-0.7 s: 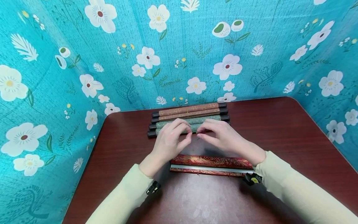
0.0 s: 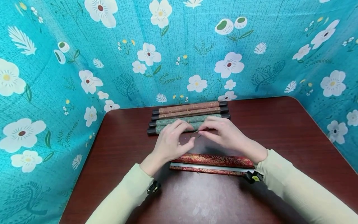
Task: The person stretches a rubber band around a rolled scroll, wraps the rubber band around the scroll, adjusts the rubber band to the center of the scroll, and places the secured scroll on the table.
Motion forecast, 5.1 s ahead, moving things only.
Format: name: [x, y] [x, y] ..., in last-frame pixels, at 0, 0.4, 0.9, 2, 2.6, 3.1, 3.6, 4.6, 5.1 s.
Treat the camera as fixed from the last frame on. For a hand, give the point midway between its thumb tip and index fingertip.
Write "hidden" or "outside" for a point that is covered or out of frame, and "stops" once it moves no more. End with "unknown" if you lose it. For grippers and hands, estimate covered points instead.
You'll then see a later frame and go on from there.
thin rubber band: [196, 131] [197, 131] [197, 131] [195, 129] [191, 124] [188, 123] [183, 117] stops
left hand: [197, 134] [198, 133] [198, 136] [197, 131] [197, 125] [194, 123] [189, 114] stops
right hand: [203, 133] [202, 131] [204, 130] [202, 132] [203, 135] [209, 145] [220, 162] [225, 164] [227, 161]

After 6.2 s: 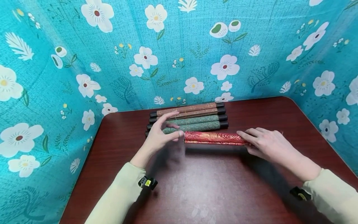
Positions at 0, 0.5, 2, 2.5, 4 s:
red and gold patterned scroll: [232, 138] [227, 132] [223, 129] [220, 124] [220, 114]
thin rubber band: [177, 124] [179, 126] [173, 126] [179, 126] [187, 118]
left hand: [184, 122] [185, 125] [180, 125] [186, 128] [194, 129]
right hand: [246, 140] [241, 132] [236, 129] [234, 124] [231, 115]

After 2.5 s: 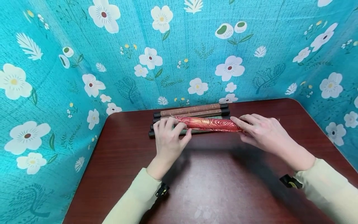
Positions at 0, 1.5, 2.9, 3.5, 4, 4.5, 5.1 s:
red and gold patterned scroll: [225, 125] [225, 115] [223, 110] [223, 109] [222, 107] [223, 106] [220, 108]
thin rubber band: [183, 126] [191, 118] [192, 119] [188, 117] [188, 114] [186, 112] [180, 107]
left hand: [190, 128] [199, 130] [199, 135] [191, 123] [193, 120] [190, 119] [187, 118]
right hand: [238, 125] [235, 117] [233, 109] [232, 106] [232, 106] [233, 107] [233, 109]

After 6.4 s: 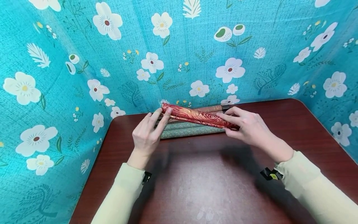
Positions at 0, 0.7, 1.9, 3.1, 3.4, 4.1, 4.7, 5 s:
left hand: [166, 112] [173, 117] [175, 126] [175, 124] [174, 124] [180, 122] [179, 120] [181, 122]
right hand: [225, 121] [225, 125] [225, 123] [227, 115] stops

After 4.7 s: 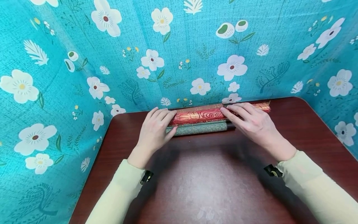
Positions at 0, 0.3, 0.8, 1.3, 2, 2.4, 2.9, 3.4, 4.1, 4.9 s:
left hand: [179, 119] [181, 121] [186, 120] [182, 117] [186, 117] [186, 117] [191, 117] [183, 116] [192, 116] [192, 119]

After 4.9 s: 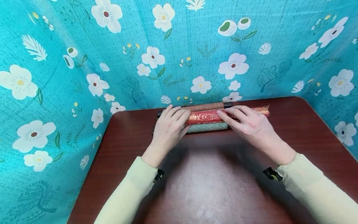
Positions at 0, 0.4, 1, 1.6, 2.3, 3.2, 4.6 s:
left hand: [193, 118] [192, 117] [190, 118] [191, 117] [197, 118] [195, 116] [201, 118]

